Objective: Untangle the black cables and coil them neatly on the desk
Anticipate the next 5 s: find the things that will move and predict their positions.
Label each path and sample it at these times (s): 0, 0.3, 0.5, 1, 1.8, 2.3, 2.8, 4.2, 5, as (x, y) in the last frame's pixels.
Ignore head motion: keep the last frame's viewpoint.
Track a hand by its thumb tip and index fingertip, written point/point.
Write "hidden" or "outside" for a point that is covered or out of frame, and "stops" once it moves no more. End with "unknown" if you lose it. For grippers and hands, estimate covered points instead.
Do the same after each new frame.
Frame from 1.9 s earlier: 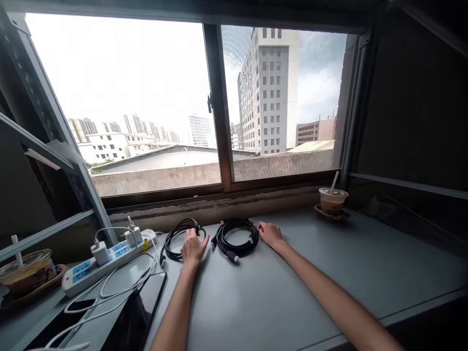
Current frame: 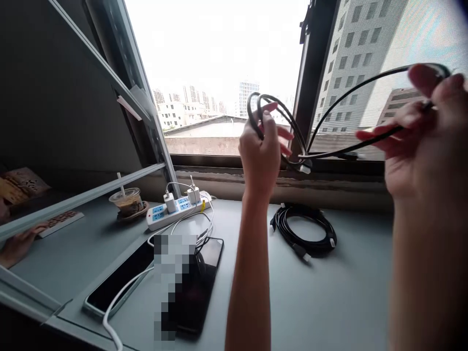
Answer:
black cable: (322, 127) (325, 134) (338, 122) (330, 147) (356, 112) (373, 153) (450, 121) (416, 149) (397, 138)
left hand: (271, 117)/(283, 107) (232, 120)/(246, 133) (230, 119)/(243, 139) (221, 101)/(222, 142) (227, 108)/(215, 149) (236, 101)/(254, 149) (264, 39)/(289, 149) (318, 154)/(301, 173) (354, 120)/(315, 127)

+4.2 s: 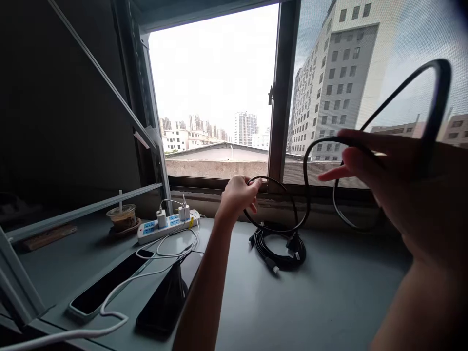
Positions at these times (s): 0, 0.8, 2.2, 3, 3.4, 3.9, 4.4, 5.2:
black cable: (314, 180) (291, 174) (277, 211) (300, 170) (289, 197) (292, 187) (288, 172) (311, 167)
left hand: (267, 181)/(255, 193) (273, 163)/(257, 165) (285, 156)/(275, 181) (272, 165)/(257, 139) (262, 162)/(260, 183) (261, 164)/(255, 184) (258, 153)/(248, 177) (298, 188)/(305, 221)

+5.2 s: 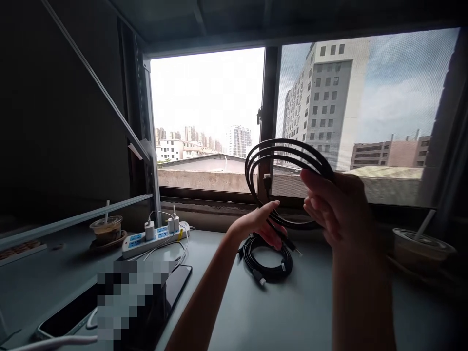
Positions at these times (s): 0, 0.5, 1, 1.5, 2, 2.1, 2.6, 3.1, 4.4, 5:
black cable: (287, 183) (284, 167) (277, 191) (263, 205) (246, 206) (245, 207) (251, 208) (247, 201) (269, 237) (270, 259)
left hand: (280, 201)/(286, 231) (258, 172)/(263, 186) (260, 177)/(256, 190) (250, 173)/(242, 198) (244, 184)/(221, 203) (242, 183)/(221, 203) (239, 172)/(222, 197) (230, 166)/(220, 190) (253, 238)/(254, 237) (256, 256)/(247, 245)
right hand: (301, 172)/(319, 209) (316, 154)/(321, 162) (294, 169)/(301, 149) (279, 174)/(276, 170) (256, 187)/(261, 188) (256, 186)/(260, 188) (258, 184)/(262, 210) (255, 183)/(253, 161) (283, 234)/(282, 226) (284, 248)/(283, 241)

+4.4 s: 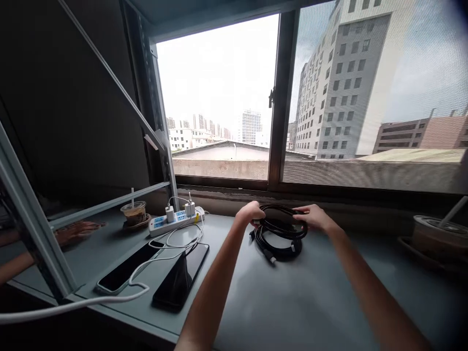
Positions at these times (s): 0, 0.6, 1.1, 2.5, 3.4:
black cable: (279, 221) (279, 241) (278, 239) stops
left hand: (263, 222)/(264, 221) (266, 237)/(258, 228) (287, 260)/(277, 248) (280, 242)/(279, 249) (276, 246)/(278, 251)
right hand: (293, 219)/(292, 212) (294, 231)/(292, 225) (296, 231)/(297, 232) (298, 232)/(294, 225) (302, 238)/(304, 231)

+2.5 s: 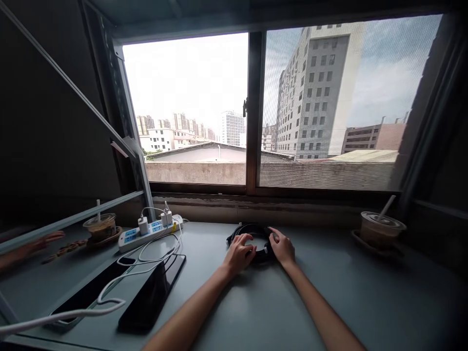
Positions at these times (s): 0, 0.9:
right hand: (272, 236)/(269, 230) (275, 241)/(278, 234)

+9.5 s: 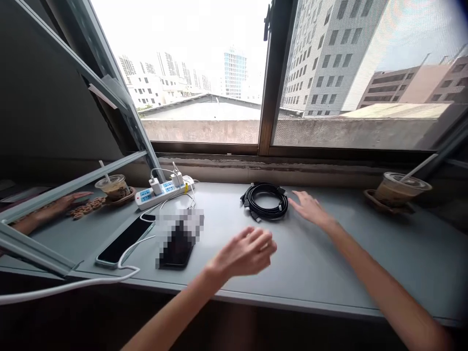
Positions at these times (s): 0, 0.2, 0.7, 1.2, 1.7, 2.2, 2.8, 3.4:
left hand: (266, 252)/(269, 244) (251, 205)/(252, 204) (248, 210)/(245, 211) (242, 213)/(243, 213) (240, 207)/(240, 206) (236, 204)/(233, 198) (241, 202)/(240, 195) (270, 219)/(262, 212)
right hand: (290, 200)/(292, 193) (294, 206)/(292, 201) (293, 207)/(300, 200) (293, 207)/(299, 200) (290, 208)/(296, 201) stops

